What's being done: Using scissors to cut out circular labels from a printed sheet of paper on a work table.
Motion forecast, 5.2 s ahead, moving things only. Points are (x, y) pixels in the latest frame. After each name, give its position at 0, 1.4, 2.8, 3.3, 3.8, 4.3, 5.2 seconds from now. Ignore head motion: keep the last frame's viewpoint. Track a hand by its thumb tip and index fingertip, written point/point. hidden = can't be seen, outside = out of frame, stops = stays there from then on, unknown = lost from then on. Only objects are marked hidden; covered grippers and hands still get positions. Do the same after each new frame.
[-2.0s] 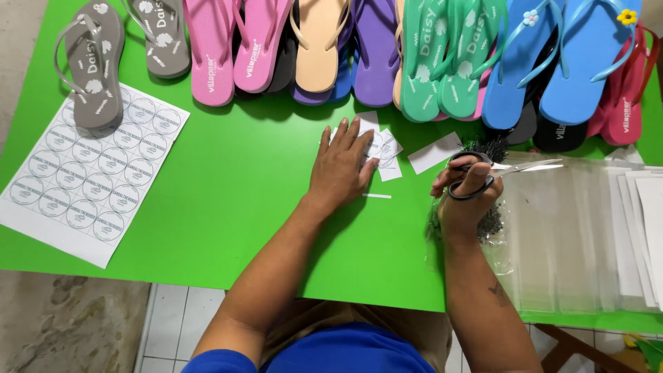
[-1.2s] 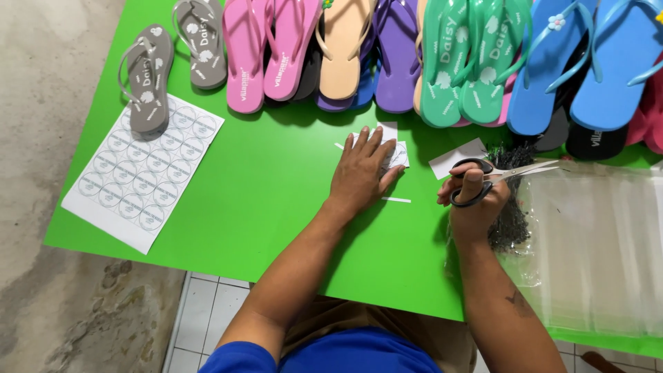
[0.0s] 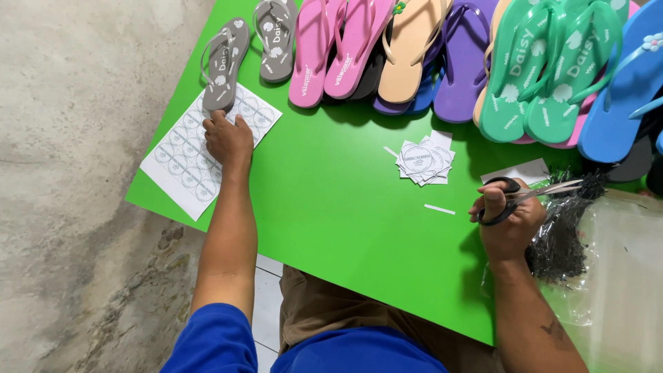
black-handled scissors: (516, 197) (513, 199) (492, 200) (477, 199) (465, 203) (498, 195) (503, 196)
printed sheet of circular labels: (205, 153) (250, 183) (390, 165) (380, 188) (373, 211) (399, 147) (371, 147)
left hand: (238, 118)/(223, 116) (266, 163)/(244, 137) (340, 114)/(340, 119) (341, 129)/(339, 132) (366, 154)/(369, 153) (449, 228)/(449, 244) (395, 206)/(396, 204)
right hand: (493, 184)/(480, 193) (484, 187)/(478, 196) (454, 202)/(468, 179) (439, 205)/(459, 180) (431, 209)/(456, 184) (464, 181)/(495, 175) (471, 186)/(501, 176)

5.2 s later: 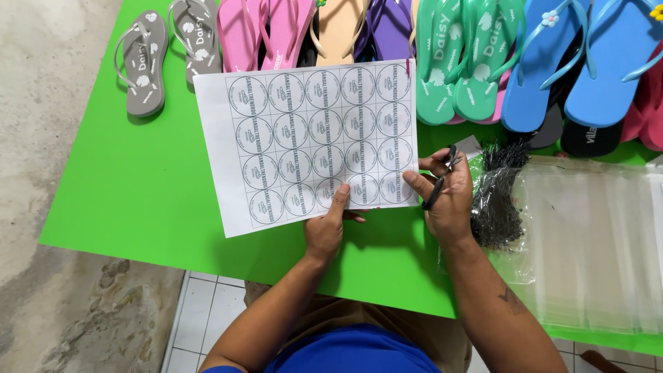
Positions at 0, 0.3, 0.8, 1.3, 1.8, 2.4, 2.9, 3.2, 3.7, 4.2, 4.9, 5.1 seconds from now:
black-handled scissors: (442, 176) (434, 179) (410, 185) (394, 199) (396, 204) (397, 203) (397, 200) (396, 199) stops
printed sheet of circular labels: (311, 145) (288, 104) (318, 102) (310, 103) (329, 124) (332, 129) stops
left hand: (345, 201)/(347, 199) (346, 161)/(341, 154) (364, 143)/(360, 146) (364, 146)/(362, 147) (394, 166)/(381, 174) (389, 178)/(385, 171) (389, 177)/(385, 169) (388, 174)/(386, 170) (389, 173)/(384, 170) (386, 165)/(382, 162) (385, 169)/(372, 159) (385, 168)/(373, 159)
right hand: (413, 171)/(439, 158) (414, 176)/(415, 159) (392, 182)/(384, 191) (381, 198)/(384, 224) (380, 205)/(383, 226) (377, 199)/(385, 226) (377, 194)/(387, 226) (377, 194)/(388, 226) stops

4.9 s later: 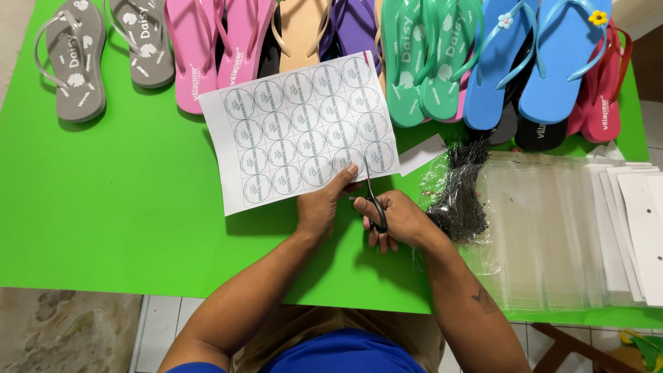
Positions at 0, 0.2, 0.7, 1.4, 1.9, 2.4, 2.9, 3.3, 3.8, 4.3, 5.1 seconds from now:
printed sheet of circular labels: (300, 134) (301, 134) (301, 133) (301, 133) (301, 140) (303, 141) (303, 140) (304, 140) (305, 148) stops
left hand: (357, 171)/(343, 160) (357, 170)/(344, 161) (358, 168)/(346, 160) (355, 165)/(341, 159) (359, 173)/(342, 163) (359, 174)/(342, 163) (356, 174)/(340, 164) (357, 173)/(342, 165) (356, 180)/(339, 168) (356, 180)/(341, 169) (352, 183)/(340, 177)

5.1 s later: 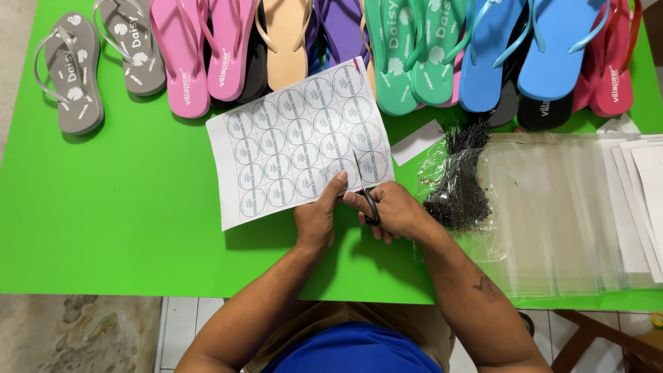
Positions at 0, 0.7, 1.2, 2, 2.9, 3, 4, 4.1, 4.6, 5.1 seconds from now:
printed sheet of circular labels: (300, 145) (304, 148) (304, 147) (304, 150) (301, 163) (301, 163) (302, 170) stops
left hand: (346, 176)/(335, 170) (350, 179)/(336, 172) (348, 179)/(335, 171) (351, 181)/(337, 173) (355, 197)/(336, 182) (355, 197)/(336, 181) (357, 199)/(340, 188) (355, 200)/(346, 192) (352, 198)/(343, 197) (351, 198)/(341, 196)

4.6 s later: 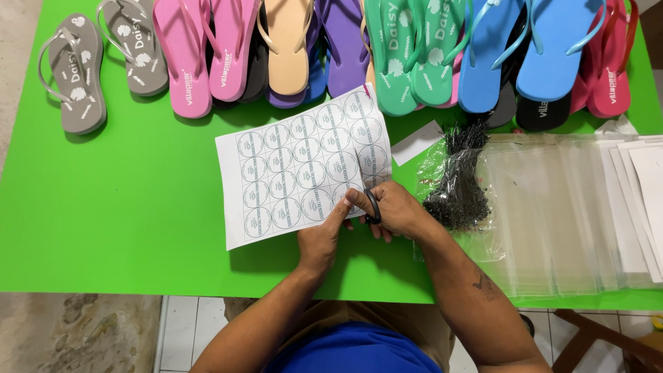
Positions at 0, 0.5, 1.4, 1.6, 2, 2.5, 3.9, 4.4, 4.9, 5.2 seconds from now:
printed sheet of circular labels: (302, 168) (302, 169) (303, 178) (303, 178) (303, 177) (306, 182) (308, 174) (312, 173) (309, 178) (309, 178)
left hand: (352, 197)/(344, 196) (351, 198)/(341, 196) (352, 211)/(348, 211) (351, 213)/(346, 213) (351, 212)/(345, 209) (356, 216)/(352, 214) (325, 115)/(315, 108) (323, 118)/(320, 120) (327, 134)/(330, 127) (330, 135)/(331, 129)
right hand: (346, 188)/(364, 222) (346, 191)/(364, 223) (345, 189)/(373, 226) (346, 189)/(373, 227) (345, 191)/(371, 226) (348, 185)/(369, 222) (342, 205)/(370, 224) (346, 198)/(372, 221) stops

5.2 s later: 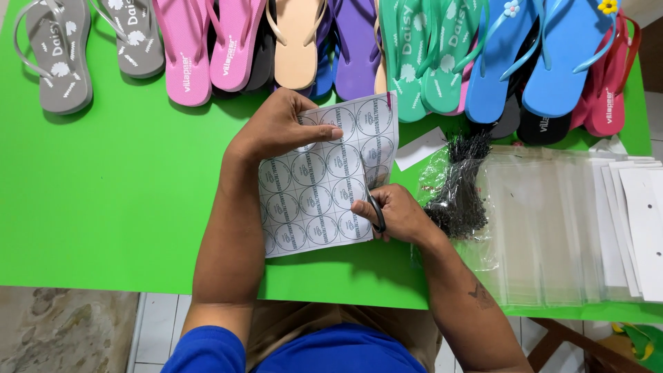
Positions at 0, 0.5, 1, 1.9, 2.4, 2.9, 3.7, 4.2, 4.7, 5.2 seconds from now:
printed sheet of circular labels: (313, 179) (313, 178) (315, 182) (315, 184) (316, 188) (315, 187) (316, 192) stops
left hand: (338, 137)/(338, 130) (339, 136)/(339, 131) (336, 144)/(334, 141) (336, 144)/(335, 140) (338, 148)/(335, 146) (335, 146)/(333, 142) (338, 147)/(335, 147) (339, 146)/(335, 146) (340, 152)/(338, 151) (340, 152)/(338, 151)

